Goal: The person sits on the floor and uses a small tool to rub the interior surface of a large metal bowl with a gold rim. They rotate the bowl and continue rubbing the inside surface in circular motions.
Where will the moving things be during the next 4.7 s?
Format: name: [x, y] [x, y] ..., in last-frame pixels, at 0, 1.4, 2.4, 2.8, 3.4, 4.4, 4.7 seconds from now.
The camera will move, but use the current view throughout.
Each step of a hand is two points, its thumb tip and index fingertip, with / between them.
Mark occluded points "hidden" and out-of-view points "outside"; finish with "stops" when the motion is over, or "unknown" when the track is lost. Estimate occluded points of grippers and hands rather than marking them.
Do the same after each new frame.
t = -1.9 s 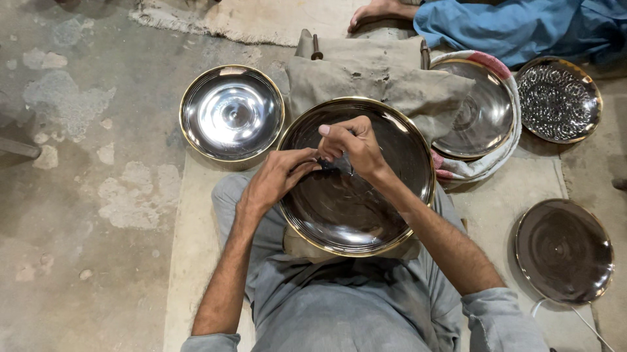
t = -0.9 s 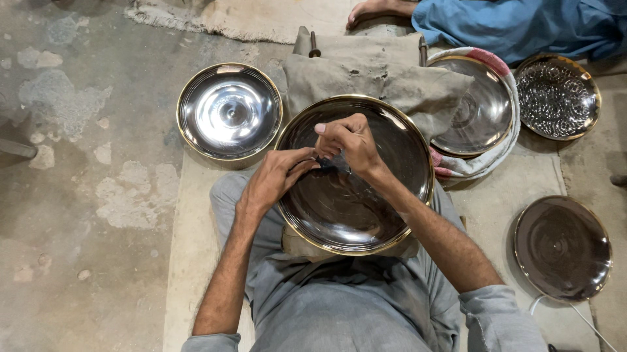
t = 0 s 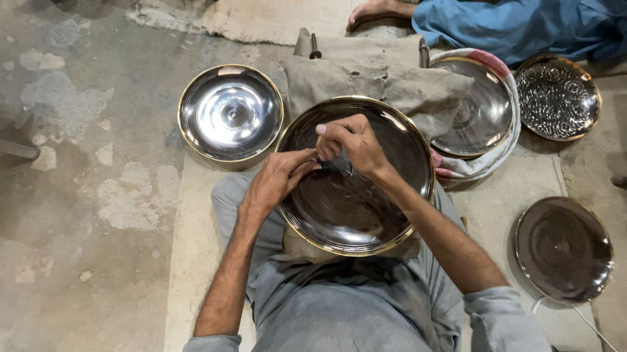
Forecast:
dark metal divider tool: [333, 157] [322, 194] [323, 197] stops
left hand: [316, 168]/[316, 154] [284, 149]/[277, 133] [287, 160]/[276, 139] [293, 187]/[285, 163] [288, 182]/[280, 171] [284, 191]/[278, 183] [290, 148]/[278, 140]
right hand: [320, 125]/[333, 152] [332, 193]/[329, 194] [336, 199]/[335, 199] [337, 201]/[333, 199] [335, 199]/[325, 194] [336, 203]/[330, 198] [331, 202]/[341, 203]

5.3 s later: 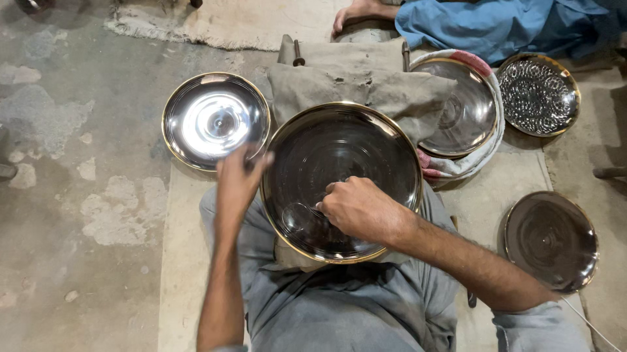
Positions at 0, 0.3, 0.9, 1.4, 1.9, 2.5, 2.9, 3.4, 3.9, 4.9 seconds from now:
dark metal divider tool: [316, 209] [318, 211] [320, 164] [336, 154] [326, 155] [325, 155] [325, 155] [323, 153] [332, 160] [311, 189]
left hand: [276, 159]/[266, 151] [270, 164]/[262, 154] [311, 188]/[310, 171] [308, 178]/[307, 165] [305, 177]/[306, 164] [305, 177]/[305, 164] [306, 176]/[307, 162] [285, 167]/[286, 153] [312, 177]/[312, 162] [274, 181]/[264, 156]
right hand: [320, 210]/[335, 212] [321, 211]/[328, 209] [318, 165]/[314, 157] [320, 145]/[336, 167] [310, 144]/[325, 168] [308, 143]/[325, 166] [308, 143]/[321, 166] [311, 137]/[321, 160] [333, 157]/[322, 148] [326, 190]/[330, 196]

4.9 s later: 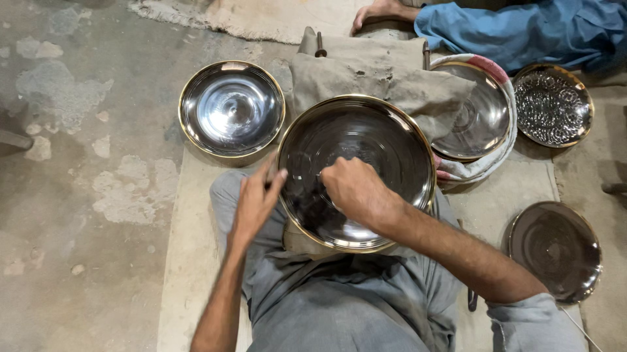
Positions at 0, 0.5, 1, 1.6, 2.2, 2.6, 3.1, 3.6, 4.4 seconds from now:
dark metal divider tool: [322, 181] [322, 189] [323, 194] [325, 195] stops
left hand: [287, 169]/[278, 144] [290, 191]/[283, 172] [285, 194]/[277, 171] [286, 181]/[278, 170] [287, 169]/[277, 171] [284, 184]/[270, 185] [289, 182]/[276, 176] [293, 173]/[279, 154] [282, 175]/[274, 165]
right hand: [336, 183]/[340, 188] [336, 192]/[336, 192] [336, 195]/[338, 198] [337, 200]/[337, 197] [336, 199]/[337, 196] [339, 201]/[336, 197] stops

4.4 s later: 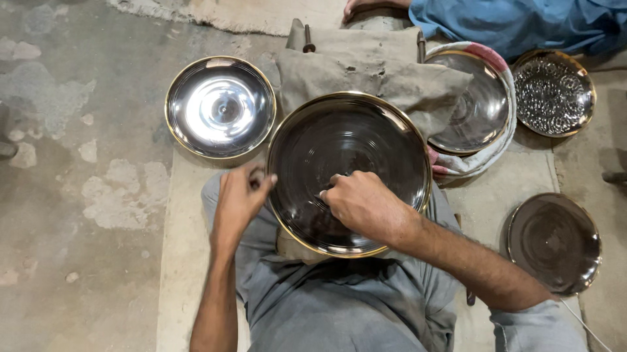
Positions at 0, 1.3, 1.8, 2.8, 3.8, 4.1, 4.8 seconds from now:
dark metal divider tool: [322, 198] [335, 159] stops
left hand: [274, 177]/[266, 165] [315, 164]/[314, 153] [317, 164]/[317, 146] stops
right hand: [335, 205]/[331, 202] [332, 125]/[342, 159] [325, 122]/[337, 154] stops

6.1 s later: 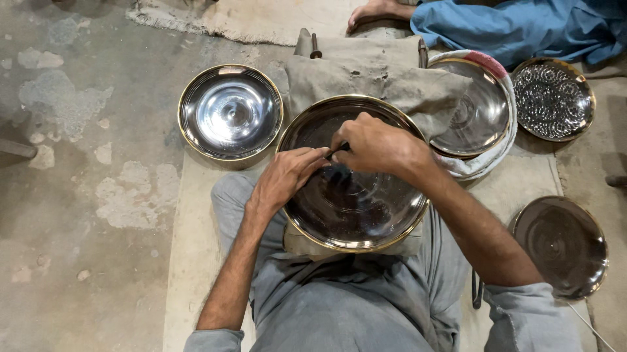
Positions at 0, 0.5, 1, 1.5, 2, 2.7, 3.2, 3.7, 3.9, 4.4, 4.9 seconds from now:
dark metal divider tool: [336, 152] [326, 173] [325, 189] [325, 190] [325, 193] [327, 195] stops
left hand: [324, 166]/[328, 148] [292, 154]/[292, 146] [284, 164]/[277, 140] [292, 191]/[283, 173] [290, 177]/[279, 159] [291, 189]/[281, 178] [292, 155]/[273, 141] [289, 128]/[281, 117] [285, 183]/[278, 171] [289, 132]/[285, 127] [293, 132]/[284, 126]
right hand: [340, 159]/[336, 150] [331, 163]/[334, 172] [332, 183]/[336, 186] [337, 190]/[333, 182] [336, 193]/[332, 187] [342, 200]/[338, 194] [334, 194]/[337, 191] [331, 195]/[341, 195] [333, 195]/[338, 194] [336, 197]/[336, 194] [338, 200]/[339, 197]

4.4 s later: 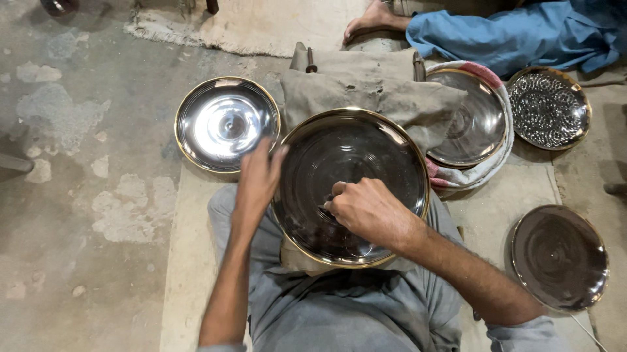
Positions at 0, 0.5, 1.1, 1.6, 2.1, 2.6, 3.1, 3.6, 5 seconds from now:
large dark metal bowl with gold rim: [350, 187] [350, 188] [350, 188] [348, 189] [349, 188] [349, 187] [347, 187] [339, 181] [339, 177]
dark metal divider tool: [326, 210] [328, 211] [329, 212] [332, 211] [333, 211] [334, 211] [422, 188] [445, 206] [448, 202]
left hand: [286, 145]/[282, 139] [289, 144]/[281, 138] [288, 144]/[281, 141] [282, 155]/[276, 149] [279, 155]/[275, 150] [281, 156]/[278, 152] [286, 144]/[285, 154] [260, 161]/[273, 159] [263, 172]/[272, 172]
right hand: [333, 210]/[333, 207] [335, 213]/[336, 209] [332, 212]/[345, 212] [345, 215]/[336, 212] [345, 218]/[333, 213] [349, 213]/[339, 213] [446, 164]/[427, 150] [470, 194]/[458, 173] [466, 187]/[451, 169]

